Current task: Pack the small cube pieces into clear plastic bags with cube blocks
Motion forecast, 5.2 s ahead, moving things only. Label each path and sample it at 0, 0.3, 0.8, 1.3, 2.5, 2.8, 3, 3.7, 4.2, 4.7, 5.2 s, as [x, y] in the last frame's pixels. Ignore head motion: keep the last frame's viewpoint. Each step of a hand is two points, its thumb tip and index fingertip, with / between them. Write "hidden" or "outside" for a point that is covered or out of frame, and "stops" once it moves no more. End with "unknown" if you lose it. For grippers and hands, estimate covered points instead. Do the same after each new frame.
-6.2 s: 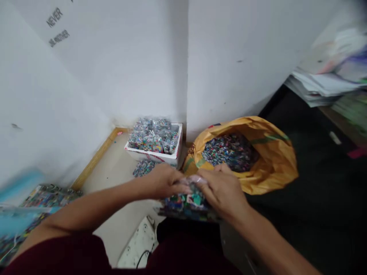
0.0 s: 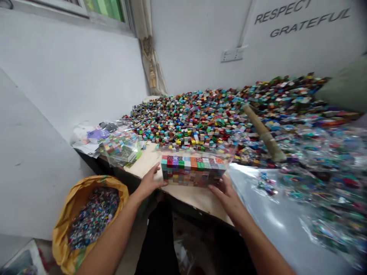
clear bag with a block of colourful cubes: [193, 170] [178, 164] [174, 169] [179, 163] [177, 165] [177, 166] [177, 165] [179, 165] [179, 164] [173, 161] [173, 161]
left hand: [167, 183]/[162, 164] [161, 175]/[157, 163] [158, 168]/[155, 159] [157, 162]/[155, 155] [156, 162]/[155, 156] [156, 163]/[155, 157] [156, 163]/[155, 156] [160, 165]/[157, 158] [158, 161]/[157, 155] [208, 195]/[206, 180] [232, 188]/[228, 177]
right hand: [211, 181]/[215, 168] [197, 169]/[202, 157] [151, 149]/[155, 152] [186, 138]/[185, 140] [199, 141]/[198, 140] [205, 138]/[200, 137] [202, 142]/[191, 140] [155, 144]/[159, 147] [148, 129]/[150, 131] [334, 186]/[320, 185] outside

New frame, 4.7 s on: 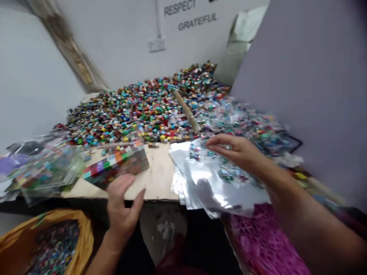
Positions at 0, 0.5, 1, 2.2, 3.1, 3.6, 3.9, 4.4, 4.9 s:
bunch of small packets of cube pieces: [195, 153] [195, 153] [195, 153] [190, 171] [192, 170] [189, 170] [193, 168] [197, 170] [196, 170]
left hand: [141, 191]/[133, 179] [171, 169]/[169, 160] [172, 159]/[172, 152] [193, 167]/[192, 156] [192, 174]/[195, 173] [191, 173]/[189, 162] [192, 173]/[195, 169] [195, 174]/[199, 169] [195, 173]/[198, 168]
right hand: [211, 147]/[209, 147] [260, 184]/[252, 180] [201, 160]/[197, 153] [199, 176]/[195, 178] [214, 158]/[206, 155] [193, 169]/[190, 167] [197, 158]/[191, 155] [201, 164]/[196, 164] [211, 147]/[205, 145]

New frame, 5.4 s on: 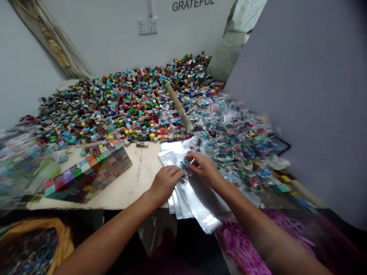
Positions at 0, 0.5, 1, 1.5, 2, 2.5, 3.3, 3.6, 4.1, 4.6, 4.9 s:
bunch of small packets of cube pieces: [185, 170] [184, 170] [184, 172] [184, 171] [185, 170] [180, 173] [180, 174] [175, 173] [176, 173] [177, 174] [179, 173]
left hand: [181, 177]/[184, 173] [181, 178]/[184, 174] [177, 175]/[183, 166] [180, 178]/[184, 170] [181, 179]/[185, 172] [177, 177]/[184, 169] [179, 178]/[182, 172] [179, 178]/[184, 167] [178, 178]/[185, 164] [174, 184]/[184, 166] [176, 181]/[178, 179]
right hand: [188, 164]/[185, 160] [192, 164]/[188, 164] [186, 168]/[182, 172] [186, 167]/[186, 166] [194, 152]/[189, 154] [184, 185]/[179, 188] [186, 182]/[179, 183] [181, 175]/[178, 180] [180, 175]/[179, 180] [183, 181]/[180, 180] [180, 177]/[181, 171]

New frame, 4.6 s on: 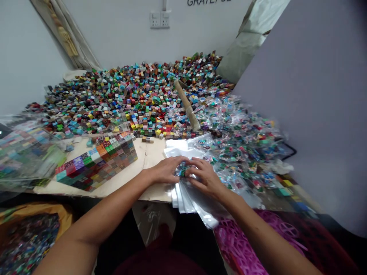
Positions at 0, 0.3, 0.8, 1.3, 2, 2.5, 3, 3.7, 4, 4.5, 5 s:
clear bag with a block of colourful cubes: [97, 162] [97, 162] [97, 162] [97, 162] [97, 162] [97, 162] [97, 162] [97, 162] [97, 162] [97, 162] [90, 166]
bunch of small packets of cube pieces: [182, 170] [185, 169] [185, 170] [186, 173] [189, 171] [189, 170] [186, 171] [154, 137] [128, 110] outside [62, 150]
left hand: [179, 179]/[190, 163] [182, 176]/[183, 175] [181, 179]/[182, 175] [182, 179]/[183, 175] [181, 178]/[183, 172] [180, 180]/[184, 171] [179, 179]/[182, 171] [130, 180]/[135, 165] [55, 150]/[59, 147] [34, 159]/[35, 161] [21, 174]/[20, 178]
right hand: [188, 177]/[186, 177] [186, 173]/[186, 167] [184, 180]/[183, 167] [185, 180]/[183, 169] [187, 179]/[186, 161] [186, 177]/[191, 163] [183, 162]/[189, 158] unknown

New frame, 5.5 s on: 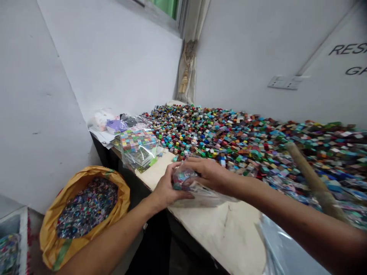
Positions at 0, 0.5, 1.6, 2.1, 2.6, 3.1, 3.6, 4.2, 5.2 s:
bunch of small packets of cube pieces: [183, 177] [185, 174] [193, 178] [191, 176] [191, 177] [194, 177] [197, 177] [195, 175] [192, 174]
left hand: [194, 198]/[180, 164] [198, 191]/[185, 171] [201, 187]/[195, 172] [201, 189]/[196, 174] [202, 188]/[195, 174] [206, 185]/[199, 174] [200, 184]/[198, 173] [202, 183]/[197, 173] [199, 191]/[193, 165]
right hand: [186, 179]/[177, 174] [184, 180]/[182, 177] [205, 178]/[192, 173] [198, 176]/[186, 174] [188, 176]/[186, 179] [202, 177]/[190, 174] [213, 187]/[200, 175] [214, 183]/[207, 184] [199, 182]/[186, 167]

